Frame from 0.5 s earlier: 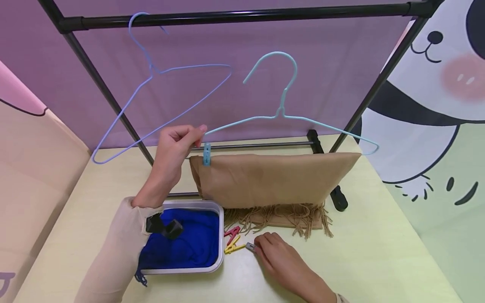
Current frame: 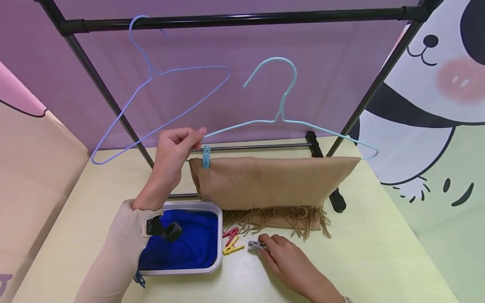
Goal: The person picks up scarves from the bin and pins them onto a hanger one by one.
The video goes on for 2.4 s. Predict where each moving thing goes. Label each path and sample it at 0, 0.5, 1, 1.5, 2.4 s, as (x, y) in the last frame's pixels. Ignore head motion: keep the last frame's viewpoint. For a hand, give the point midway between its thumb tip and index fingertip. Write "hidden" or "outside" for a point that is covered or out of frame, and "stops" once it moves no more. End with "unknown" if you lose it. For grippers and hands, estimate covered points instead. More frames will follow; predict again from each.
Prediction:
gray clothespin: (257, 246) (279, 224) (322, 197) (345, 180) (357, 160)
right hand: (268, 242) (290, 221) (336, 197) (360, 179) (370, 163)

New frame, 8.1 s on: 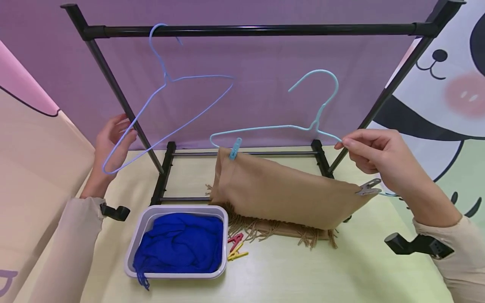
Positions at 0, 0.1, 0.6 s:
mint green wire hanger: hidden (315, 129) (328, 117)
tan fringed scarf: hidden (282, 196) (277, 187)
light blue clothespin: hidden (237, 145) (250, 121)
gray clothespin: hidden (369, 188) (367, 200)

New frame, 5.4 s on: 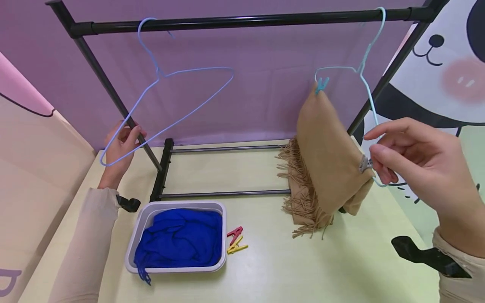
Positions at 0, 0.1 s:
right hand: (375, 147) (365, 150)

